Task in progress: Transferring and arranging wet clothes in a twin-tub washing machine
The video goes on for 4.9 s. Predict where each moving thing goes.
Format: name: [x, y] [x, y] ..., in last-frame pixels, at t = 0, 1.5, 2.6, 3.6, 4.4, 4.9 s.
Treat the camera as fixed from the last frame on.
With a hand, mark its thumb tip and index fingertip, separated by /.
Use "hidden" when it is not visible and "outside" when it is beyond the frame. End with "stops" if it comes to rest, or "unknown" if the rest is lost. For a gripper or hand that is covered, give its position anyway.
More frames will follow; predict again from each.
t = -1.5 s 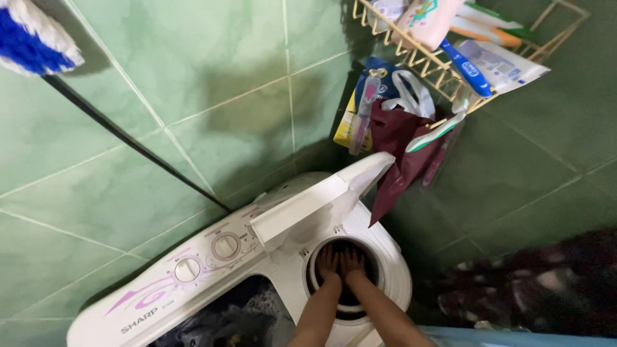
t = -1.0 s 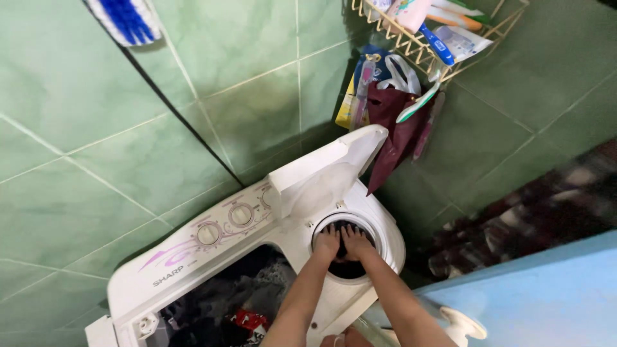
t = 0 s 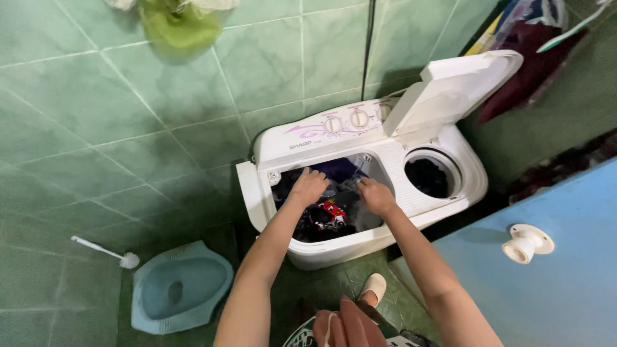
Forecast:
black garment with red print: [328, 216] [328, 210] [340, 188] [378, 169] [355, 170] [334, 183]
left hand: [320, 186]/[324, 184] [324, 195]/[322, 197] [347, 150]/[344, 151] [384, 187]/[370, 145] [342, 153]/[316, 147] [318, 170]/[315, 157]
right hand: [361, 194]/[358, 189] [340, 198]/[339, 191] [350, 185]/[349, 183] [390, 142]/[387, 134] [376, 157]/[368, 146] [344, 161]/[339, 149]

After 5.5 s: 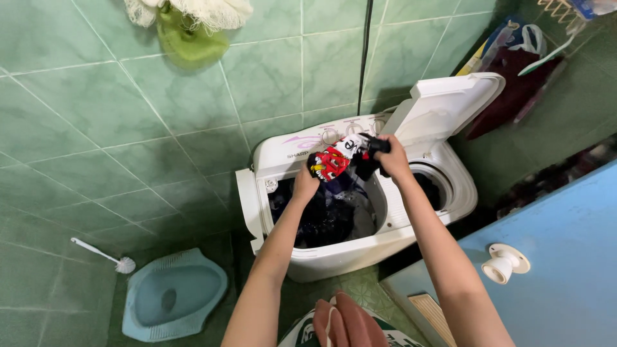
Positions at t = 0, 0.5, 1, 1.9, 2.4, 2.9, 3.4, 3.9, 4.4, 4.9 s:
black garment with red print: [345, 159] [347, 182] [343, 174] [338, 177] [337, 172] [337, 173] [332, 177] [357, 174] [390, 191] [443, 168]
left hand: [323, 175]/[310, 162] [357, 180]/[351, 165] [366, 200]/[356, 178] [354, 187]/[339, 173] [353, 182]/[340, 168] [352, 177]/[341, 165] [346, 179]/[338, 167] [357, 187]/[347, 171] [380, 201]/[376, 180] [435, 166]/[423, 150]
right hand: [374, 155]/[378, 138] [341, 183]/[354, 169] [329, 179]/[343, 143] [328, 210]/[359, 170] [323, 211]/[333, 188] [352, 187]/[339, 194] [347, 177]/[342, 186] [353, 194]/[354, 178] [387, 193]/[390, 180] [487, 161]/[492, 155]

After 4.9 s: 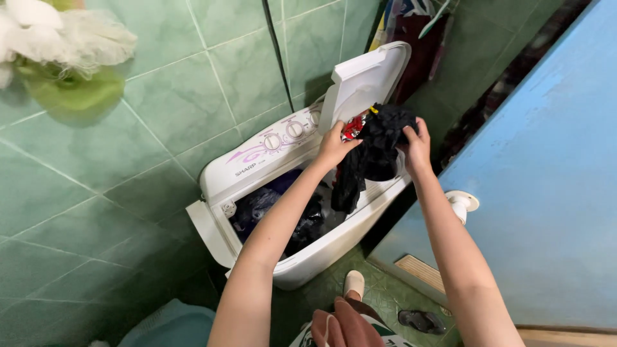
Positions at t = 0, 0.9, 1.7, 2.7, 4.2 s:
black garment with red print: [371, 143] [377, 152] [374, 159] [369, 188] [363, 168]
left hand: [363, 143]/[349, 132] [364, 148]/[352, 139] [364, 159]/[369, 147] [366, 183]/[366, 169] [303, 191]/[312, 188]
right hand: [404, 125]/[406, 119] [397, 134]/[397, 142] [388, 180]/[377, 149] [371, 195]/[366, 178] [323, 197]/[315, 178]

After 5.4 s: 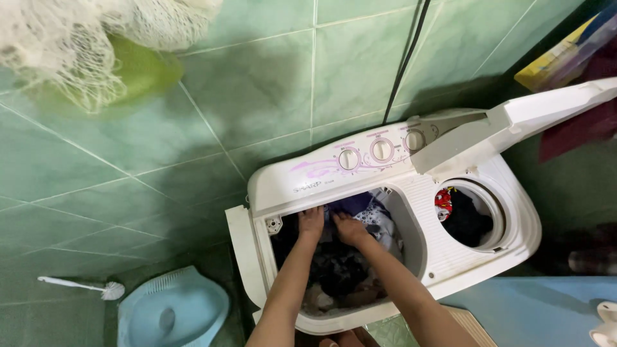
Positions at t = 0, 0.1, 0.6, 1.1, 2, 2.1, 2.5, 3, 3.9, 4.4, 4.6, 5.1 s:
gray-blue garment: [331, 241] [331, 241] [336, 236] [350, 224] [368, 208] [365, 222] [373, 215] [373, 201] [360, 203] [356, 204] [349, 198] [384, 212]
left hand: [318, 218]/[321, 202] [319, 218]/[319, 209] [343, 247]/[337, 244] [343, 224]/[342, 205] [356, 199]/[345, 175] [355, 207]/[354, 180] [383, 218]/[365, 172] [392, 236]/[366, 181] [365, 214]/[351, 188] [362, 214]/[348, 187] [359, 208]/[345, 181] [379, 225]/[365, 192]
right hand: [340, 231]/[333, 215] [337, 237]/[334, 209] [336, 249]/[338, 222] [357, 214]/[361, 201] [425, 214]/[439, 183] [395, 231]/[418, 180] [375, 202]/[397, 177] [370, 183]/[391, 172] [386, 203]/[365, 210] [372, 211]/[360, 204] [421, 231]/[402, 216] [400, 217]/[397, 198]

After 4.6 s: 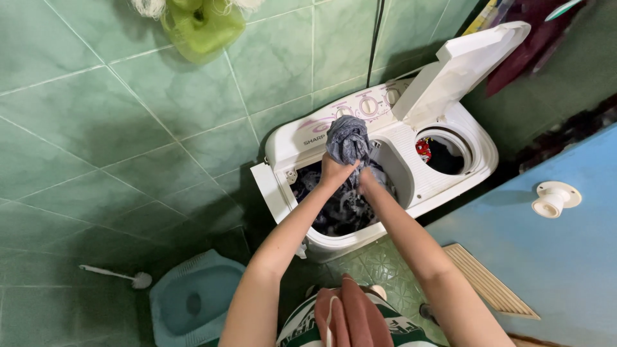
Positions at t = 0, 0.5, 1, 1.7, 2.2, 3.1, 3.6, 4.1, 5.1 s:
gray-blue garment: [349, 149] [378, 158] [428, 164] [472, 140] [451, 156] [444, 156] [437, 162] [434, 162] [444, 166]
left hand: [358, 155]/[344, 139] [375, 167]/[361, 147] [427, 167]/[415, 143] [456, 133]/[448, 120] [440, 167]/[444, 159] [450, 149]/[462, 140] [457, 164]/[462, 140] [433, 188]/[434, 163] [345, 180]/[345, 167]
right hand: [406, 159]/[392, 159] [389, 155]/[386, 145] [441, 162]/[446, 156] [500, 139]/[502, 136] [477, 153]/[478, 143] [436, 181]/[441, 161] [421, 189]/[427, 172] [434, 192]/[430, 167] [370, 170]/[368, 149]

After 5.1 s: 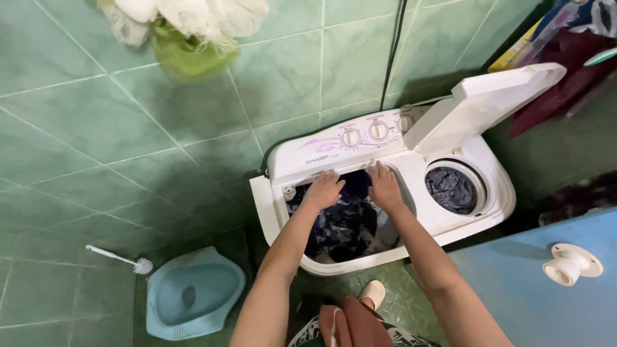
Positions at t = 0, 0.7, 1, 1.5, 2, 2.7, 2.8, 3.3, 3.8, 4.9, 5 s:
plain black garment: [342, 229] [342, 229] [342, 229] [342, 229] [350, 234] [350, 236] [349, 230] [349, 207] [363, 180] [353, 165] [356, 166]
left hand: [342, 195]/[344, 181] [314, 191]/[316, 191] [307, 196]/[313, 195] [313, 197]/[316, 195] [342, 225]/[343, 220] [349, 221]/[344, 218] [350, 215]/[344, 209] [356, 225]/[342, 185] [349, 190]/[337, 175] [358, 204]/[343, 189] [357, 196]/[347, 182]
right hand: [369, 188]/[370, 166] [344, 203]/[341, 183] [340, 208]/[337, 193] [348, 206]/[346, 195] [360, 233]/[351, 215] [350, 217]/[351, 219] [349, 207]/[350, 210] [349, 177]/[350, 182] [383, 150]/[376, 146] [353, 148]/[364, 147] [356, 148]/[369, 149]

